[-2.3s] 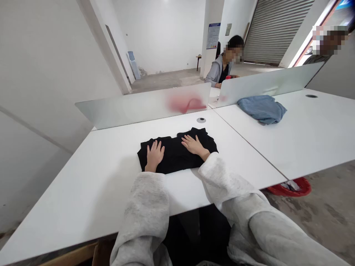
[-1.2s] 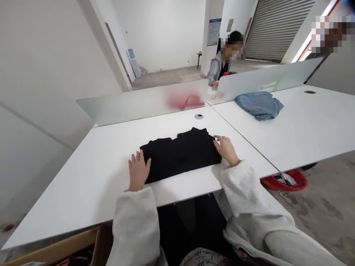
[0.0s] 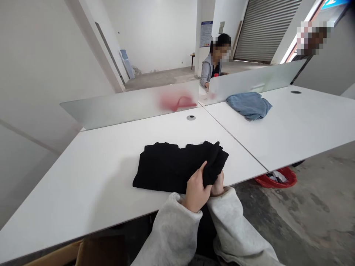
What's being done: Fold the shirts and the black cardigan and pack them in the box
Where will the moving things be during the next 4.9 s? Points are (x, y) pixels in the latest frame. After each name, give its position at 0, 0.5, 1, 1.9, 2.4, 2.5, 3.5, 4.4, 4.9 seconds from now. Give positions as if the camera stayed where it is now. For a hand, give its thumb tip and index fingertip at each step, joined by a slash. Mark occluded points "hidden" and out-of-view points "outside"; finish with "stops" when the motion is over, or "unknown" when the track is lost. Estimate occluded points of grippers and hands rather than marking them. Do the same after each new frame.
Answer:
black cardigan: (179, 167) (165, 165) (157, 169) (161, 161) (155, 160) (155, 160) (160, 164) outside outside
left hand: (208, 181)/(207, 160) (160, 174)/(172, 163) (139, 179)/(124, 175) (142, 166)/(138, 162) (168, 179)/(161, 164) (167, 181)/(162, 166) (149, 156)/(151, 159) unknown
right hand: (217, 161)/(210, 163) (181, 153)/(180, 139) (150, 166)/(150, 155) (146, 186)/(148, 171) (160, 173)/(152, 164) (164, 167)/(156, 160) (174, 167)/(174, 169) outside outside

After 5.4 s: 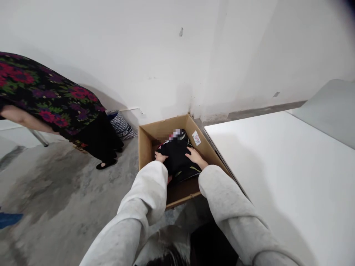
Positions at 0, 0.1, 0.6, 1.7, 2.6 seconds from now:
left hand: (170, 151)/(166, 148) (174, 153)/(170, 146) (183, 162)/(182, 155) outside unknown
right hand: (186, 154)/(185, 147) (186, 155)/(183, 153) (182, 166)/(182, 162) unknown

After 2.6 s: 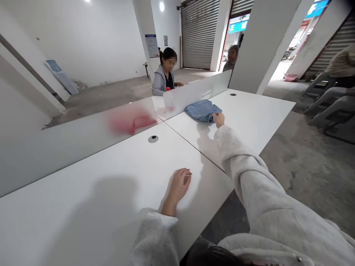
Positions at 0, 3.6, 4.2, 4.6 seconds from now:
blue checked shirt: (202, 112) (104, 251) outside (119, 235)
left hand: (189, 176)/(192, 175) outside outside outside/(112, 248)
right hand: (213, 112)/(211, 115) (103, 143)/(105, 133) (155, 219)/(144, 206) (144, 216)/(139, 196)

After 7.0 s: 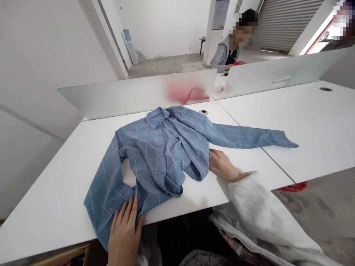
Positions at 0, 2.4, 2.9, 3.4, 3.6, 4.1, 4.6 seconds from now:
blue checked shirt: (164, 151) (163, 160) (160, 159) (167, 180) (171, 179) (174, 172) (172, 160)
left hand: (144, 214)/(139, 197) (72, 233)/(90, 208) (141, 200)/(142, 194) unknown
right hand: (209, 164)/(206, 154) (212, 171)/(211, 174) (183, 174)/(192, 153) (221, 187)/(216, 166) (230, 199)/(225, 187) (252, 264)/(223, 230) (182, 151)/(180, 140)

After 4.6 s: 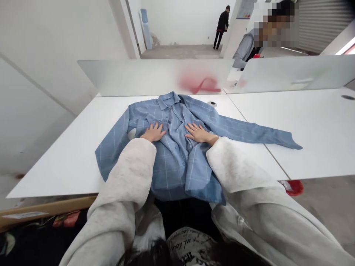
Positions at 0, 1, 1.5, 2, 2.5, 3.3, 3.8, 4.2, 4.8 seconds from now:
blue checked shirt: (175, 144) (173, 134) (176, 134) (176, 131) (177, 134) (178, 135) (177, 138) (176, 137) (181, 138)
right hand: (186, 136)/(185, 127) (197, 154)/(190, 152) (236, 168)/(233, 157) (198, 168)/(188, 166) (223, 173)/(218, 161) (224, 157)/(218, 153) (243, 115)/(244, 116) (212, 130)/(212, 122) (209, 165)/(201, 154)

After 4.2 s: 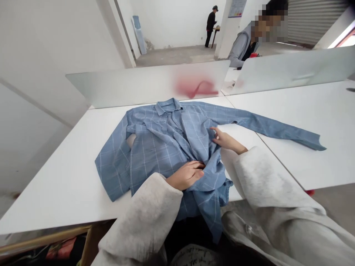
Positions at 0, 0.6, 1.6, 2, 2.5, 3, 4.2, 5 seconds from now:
blue checked shirt: (175, 148) (179, 150) (187, 155) (186, 160) (185, 161) (175, 162) (169, 161) (172, 165)
left hand: (205, 172)/(208, 175) (187, 202)/(186, 180) (143, 218)/(148, 209) (125, 233)/(131, 218) (147, 231)/(151, 217) (222, 210)/(227, 206) (197, 227)/(200, 226) (172, 240)/(172, 237)
right hand: (213, 137)/(211, 128) (212, 180)/(202, 167) (294, 206)/(282, 195) (285, 202)/(272, 190) (280, 186)/(263, 172) (181, 128)/(176, 122) unknown

